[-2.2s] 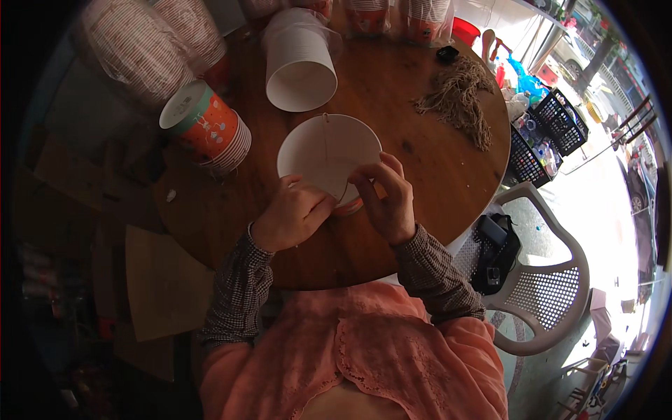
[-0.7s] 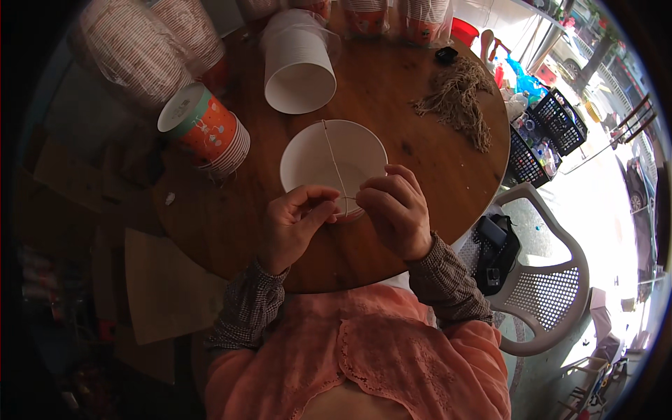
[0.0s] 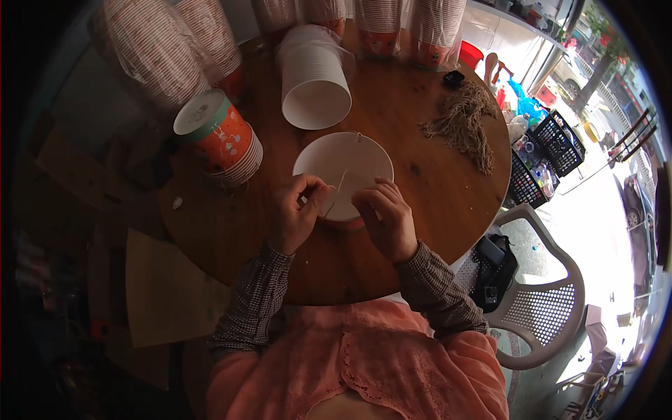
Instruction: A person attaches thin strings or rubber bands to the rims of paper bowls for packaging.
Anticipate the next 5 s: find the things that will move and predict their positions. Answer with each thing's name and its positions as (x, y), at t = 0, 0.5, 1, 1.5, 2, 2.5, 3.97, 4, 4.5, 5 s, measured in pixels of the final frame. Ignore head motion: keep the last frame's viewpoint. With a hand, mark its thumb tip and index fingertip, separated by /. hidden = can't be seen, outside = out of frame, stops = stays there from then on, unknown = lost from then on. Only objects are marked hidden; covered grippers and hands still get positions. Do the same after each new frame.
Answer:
left hand: (325, 186)/(322, 188) (326, 189)/(324, 194) (326, 193)/(323, 197) (325, 206)/(324, 206) (331, 211)/(335, 207) (330, 213)/(332, 209) (328, 207)/(325, 204) (327, 206)/(325, 203) (321, 195)/(327, 195) (328, 199)/(334, 197)
right hand: (358, 205)/(359, 201) (344, 198)/(347, 188) (365, 194)/(367, 190) (371, 221)/(363, 212) (346, 212)/(345, 199) (346, 207)/(334, 198) (347, 210)/(347, 203) (347, 210)/(347, 203) (343, 213)/(340, 195) (344, 204)/(346, 196)

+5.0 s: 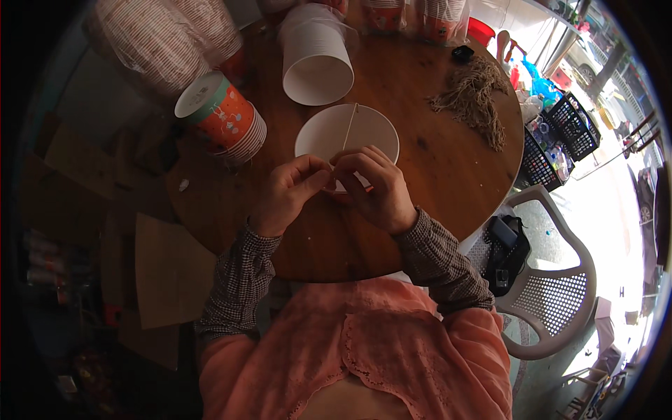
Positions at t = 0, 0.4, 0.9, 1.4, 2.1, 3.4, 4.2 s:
orange paper bowl with white inside: (346, 147) (354, 149) (354, 151) (352, 158) (350, 160) (359, 162) (354, 147)
thin tan string: (345, 144) (355, 140) (359, 145) (360, 161) (359, 156) (374, 171) (377, 98)
left hand: (326, 173)/(333, 170) (329, 182)/(334, 170) (326, 182)/(332, 172) (326, 194)/(331, 187) (344, 183)/(345, 184) (335, 207)/(333, 202) (361, 192)/(356, 180)
right hand: (342, 177)/(343, 169) (356, 169)/(355, 164) (357, 172)/(358, 168) (366, 165)/(366, 158) (362, 167)/(364, 161) (421, 113)/(418, 124) (408, 186)/(405, 165)

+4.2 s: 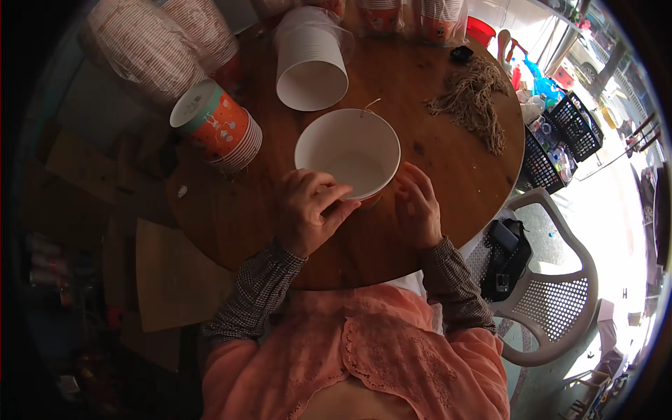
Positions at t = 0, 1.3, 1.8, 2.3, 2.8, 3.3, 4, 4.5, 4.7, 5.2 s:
orange paper bowl with white inside: (348, 154) (214, 113) stops
orange paper bowl with white inside: (312, 83) (312, 83) (312, 83) (313, 88) (316, 96) (313, 132) (329, 119) (350, 115) (327, 122) (323, 112)
left hand: (354, 202)/(348, 189) (207, 148)/(184, 141) (254, 144)/(236, 128) (282, 103)/(275, 104) (288, 117)/(282, 119) (279, 152)/(266, 140) (300, 181)/(287, 157) (374, 179)/(376, 160) (366, 173)/(354, 148) (349, 151)/(340, 138)
right hand: (403, 194)/(400, 173) (382, 145)/(380, 139) (351, 92)/(358, 90) (344, 90)/(352, 91) (349, 101)/(354, 98) (426, 113)/(428, 111) (448, 111)/(447, 110) (447, 110)/(447, 109) (454, 111)/(453, 109) (448, 114)/(447, 112)

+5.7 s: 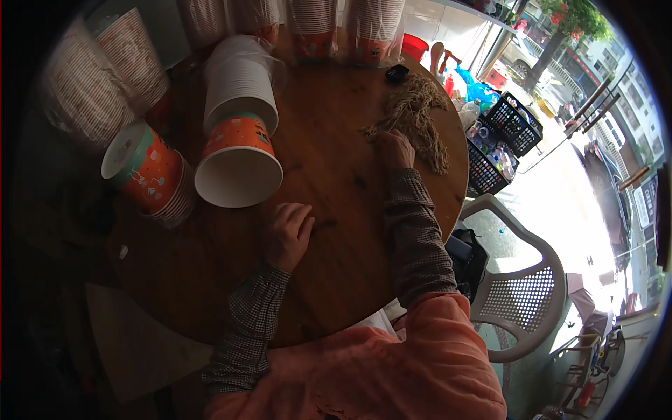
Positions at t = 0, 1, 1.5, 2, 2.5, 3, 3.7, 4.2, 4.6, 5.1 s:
thin tan string: hidden (374, 142) (343, 169) (337, 171) (350, 162) (327, 167) (329, 174) (326, 175) (326, 178) (334, 174)
left hand: (311, 216)/(308, 204) (305, 211)/(303, 203) (292, 206)/(287, 210) (285, 201)/(281, 204) (283, 198)/(275, 188) (268, 197)/(259, 178) (271, 197)/(258, 181) (274, 199)/(265, 184) (280, 206)/(278, 198) (255, 203)/(249, 188)
right hand: (382, 140)/(379, 137) (357, 162)/(359, 146) (296, 223)/(288, 187) (298, 209)/(299, 201) (309, 178)/(309, 178) (282, 185)/(280, 183) (280, 189)/(279, 184) (275, 191)/(278, 188) (280, 195)/(287, 192) (287, 192)/(298, 195)

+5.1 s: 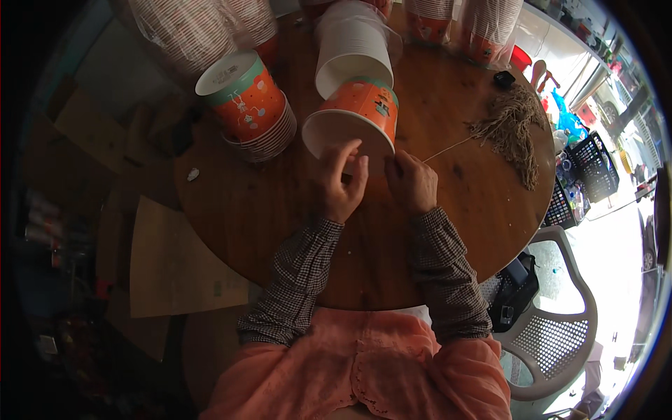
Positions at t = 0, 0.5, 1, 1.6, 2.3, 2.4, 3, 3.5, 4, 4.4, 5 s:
orange paper bowl with white inside: (239, 94) (237, 98) (208, 120) (193, 124) stops
orange paper bowl with white inside: (353, 124) (350, 126) (358, 125) (348, 121) (354, 122) (355, 121) (349, 118) (345, 132) (335, 129) stops
stack of orange paper bowls with strings: (251, 114) (249, 117) (222, 136) (208, 137) stops
left hand: (356, 158)/(355, 142) (233, 88)/(215, 68) (184, 119)/(191, 102) (372, 167)/(375, 146) (387, 158)/(388, 150) (389, 158)/(389, 149) (362, 160)/(360, 158) (369, 171)/(370, 166) (363, 158)/(347, 125) (362, 159)/(344, 123) (329, 166)/(342, 121)
right hand: (387, 158)/(396, 164) (392, 159)/(401, 169) (393, 156)/(402, 165) (382, 166)/(383, 161) (394, 169)/(391, 154) (395, 169)/(392, 155) (394, 168)/(393, 163) (390, 160)/(387, 153) (375, 171)/(372, 157) (371, 175)/(369, 158) (385, 164)/(387, 145)

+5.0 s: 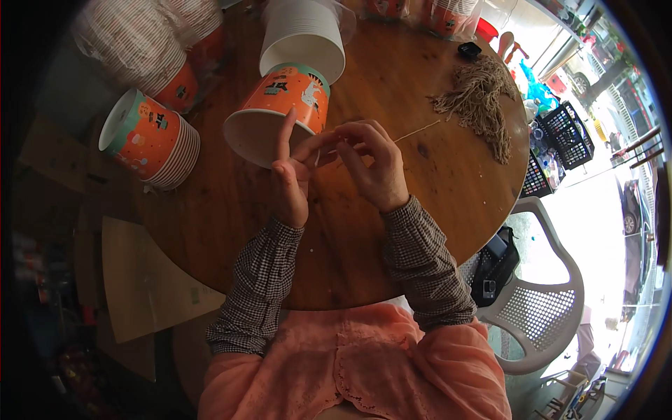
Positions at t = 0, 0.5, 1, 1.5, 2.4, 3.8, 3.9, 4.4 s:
orange paper bowl with white inside: (278, 115) (284, 118) (284, 116) (279, 115) (289, 116) (292, 115) (291, 117) (295, 127)
thin tan string: (395, 141) (390, 142) (393, 142) (378, 144) (382, 148) (356, 158) (348, 152) (336, 137)
left hand: (269, 163)/(288, 108) (301, 171)/(310, 113) (335, 153)/(335, 143) (326, 149)/(327, 139) (340, 154)/(343, 148) (328, 148)/(329, 150) (316, 142)/(322, 148) (311, 145)/(324, 136)
right hand: (339, 151)/(339, 130) (339, 153)/(337, 141) (342, 143)/(341, 146) (350, 143)/(351, 132) (354, 149)/(353, 137) (361, 136)/(363, 129) (357, 140)/(359, 133) (348, 147)/(349, 139)

